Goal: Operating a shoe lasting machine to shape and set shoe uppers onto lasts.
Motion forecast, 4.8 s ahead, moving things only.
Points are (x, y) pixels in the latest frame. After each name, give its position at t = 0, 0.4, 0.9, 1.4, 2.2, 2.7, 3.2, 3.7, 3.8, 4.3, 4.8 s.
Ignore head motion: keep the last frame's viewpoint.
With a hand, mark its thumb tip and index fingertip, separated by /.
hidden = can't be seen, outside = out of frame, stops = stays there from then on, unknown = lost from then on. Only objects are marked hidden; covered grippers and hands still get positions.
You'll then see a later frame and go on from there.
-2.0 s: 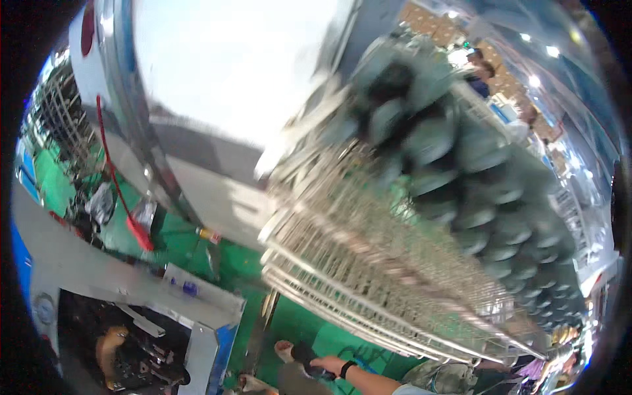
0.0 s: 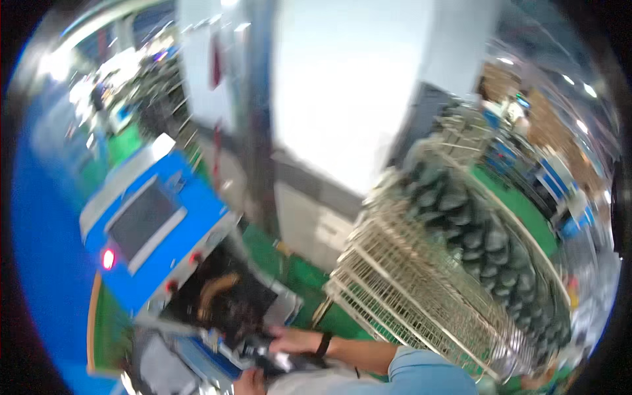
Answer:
black sneaker with white stripe: (269, 354) (281, 337) (248, 308) (253, 311) (279, 325) (244, 310) (240, 305) (269, 355) (272, 363) (264, 366) (268, 359)
green shoe last: hidden hidden hidden hidden hidden hidden hidden (235, 317) (235, 317) (277, 304) hidden
left hand: (263, 371)/(259, 365) (272, 366)/(268, 361) (252, 373)/(258, 374) (245, 353)/(249, 354) (265, 354)/(266, 348) (248, 362)/(251, 362) (245, 363)/(249, 363) (252, 344)/(282, 349) (263, 347)/(287, 355) (246, 365)/(251, 363) (273, 361)/(270, 361)
right hand: (273, 351)/(264, 329) (286, 330)/(274, 309) (248, 309)/(230, 280) (253, 312)/(242, 280) (281, 316)/(273, 294) (241, 311)/(224, 282) (235, 304)/(227, 274) (285, 367)/(265, 347) (288, 377)/(266, 354) (293, 327)/(294, 299) (389, 226)/(391, 228)

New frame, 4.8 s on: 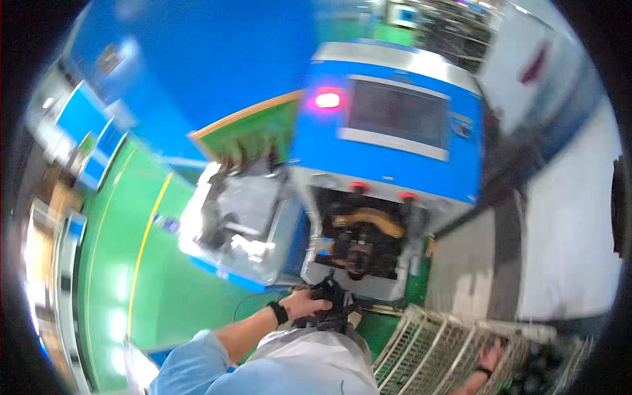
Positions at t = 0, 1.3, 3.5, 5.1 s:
black sneaker with white stripe: (329, 303) (238, 249) stops
black sneaker with white stripe: (211, 225) (239, 253) (370, 253) (297, 290)
left hand: (328, 306)/(325, 299) (231, 235)/(242, 237) (345, 276)/(347, 284) (278, 291)/(279, 291)
right hand: (499, 340)/(497, 341) (268, 280)/(262, 238) (367, 261)/(387, 239) (478, 377)/(486, 379)

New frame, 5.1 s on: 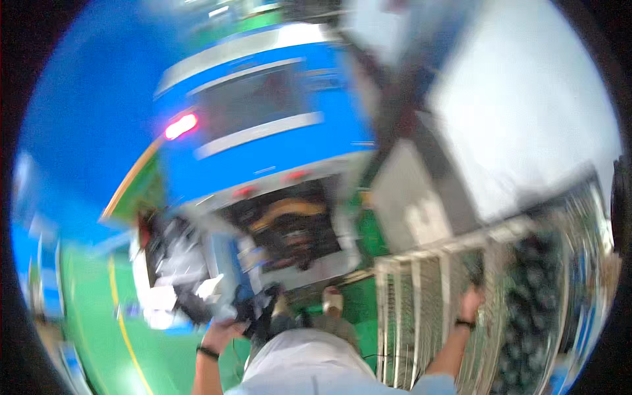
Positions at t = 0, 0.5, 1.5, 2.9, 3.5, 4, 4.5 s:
black sneaker with white stripe: (257, 312) (196, 300) outside hidden hidden hidden hidden
black sneaker with white stripe: (178, 223) (178, 223) (178, 223) (271, 279) (330, 287) (309, 247) (299, 226)
left hand: (242, 322)/(243, 321) (212, 318)/(209, 321) outside (256, 288)/(262, 281) (268, 289)/(282, 300) (277, 301)/(278, 305) (252, 296)/(252, 299)
right hand: (473, 293)/(482, 289) (323, 280)/(326, 267) (175, 194)/(165, 171) (249, 298)/(265, 240) (336, 277)/(328, 248) (296, 251)/(302, 214) (280, 242)/(291, 212)

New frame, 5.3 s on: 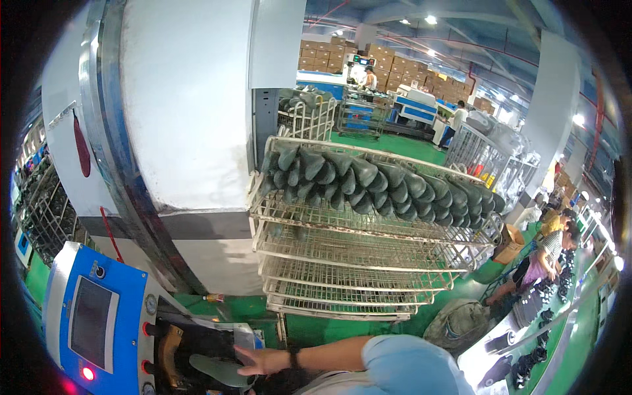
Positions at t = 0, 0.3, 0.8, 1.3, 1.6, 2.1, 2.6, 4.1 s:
black sneaker with white stripe: (247, 391) outside (273, 386) outside outside outside stops
black sneaker with white stripe: outside outside outside outside outside outside outside (213, 359)
green shoe last: (220, 370) (217, 370) (281, 199) hidden hidden hidden hidden hidden
left hand: (251, 390)/(265, 384) outside (254, 389)/(259, 389) outside outside outside outside (251, 382)/(258, 381)
right hand: (242, 374)/(234, 351) (226, 374)/(219, 356) (303, 225)/(294, 210) (236, 277)/(229, 270) outside/(122, 390) (142, 394)/(128, 388) outside (210, 360)/(186, 353)

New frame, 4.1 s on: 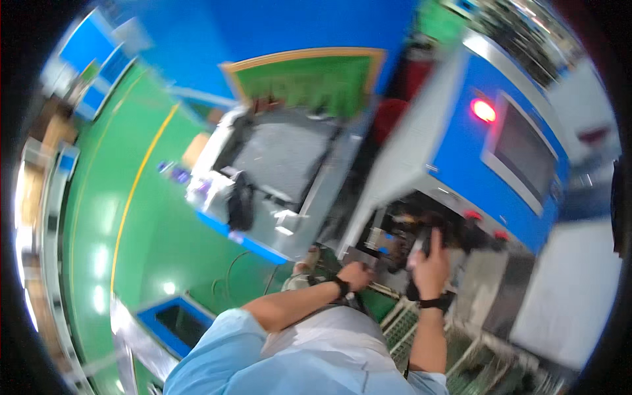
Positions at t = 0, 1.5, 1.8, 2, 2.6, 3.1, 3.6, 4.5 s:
black sneaker with white stripe: (240, 201) (240, 201) (240, 201) (240, 201) (240, 201) (240, 201) (240, 201) (200, 270)
black sneaker with white stripe: (423, 259) (354, 332) (351, 313) (358, 309) (400, 347) (395, 341) (366, 306) (218, 274)
green shoe last: hidden (411, 275) (416, 272) (449, 351) outside outside outside hidden
left hand: (374, 270)/(369, 273) (365, 308)/(363, 315) (352, 288)/(353, 289) (348, 282)/(349, 282) (392, 334)/(382, 322) (388, 323)/(378, 313) (335, 292)/(334, 282) (221, 289)/(217, 290)
right hand: (422, 253)/(440, 231) (395, 310)/(404, 302) (405, 292)/(419, 279) (424, 364)/(443, 362) (442, 392)/outside outside outside (402, 290)/(406, 279)

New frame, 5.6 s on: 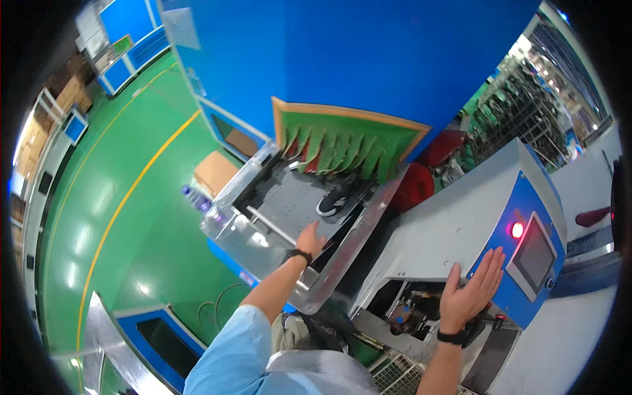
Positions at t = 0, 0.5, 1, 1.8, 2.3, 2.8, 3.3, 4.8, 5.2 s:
black sneaker with white stripe: (335, 200) (343, 193) (394, 321) (427, 355) (430, 325) (430, 325) (370, 373) (359, 362) (258, 246)
green shoe last: hidden hidden (384, 299) hidden hidden hidden (409, 332) outside hidden
left hand: (323, 237)/(316, 222) (339, 208)/(330, 198) (369, 345)/(371, 301) (382, 354)/(371, 354) (359, 314)/(361, 321) (377, 328)/(374, 334) (371, 347)/(362, 362) (337, 358)/(343, 341) (268, 274)/(255, 270)
right hand: (462, 264)/(494, 249) (454, 271)/(489, 258) (392, 346)/(435, 312) (425, 356)/(449, 335) (420, 324)/(447, 305) (419, 324)/(451, 314) (374, 379)/(396, 365) outside (470, 351)/(486, 336)

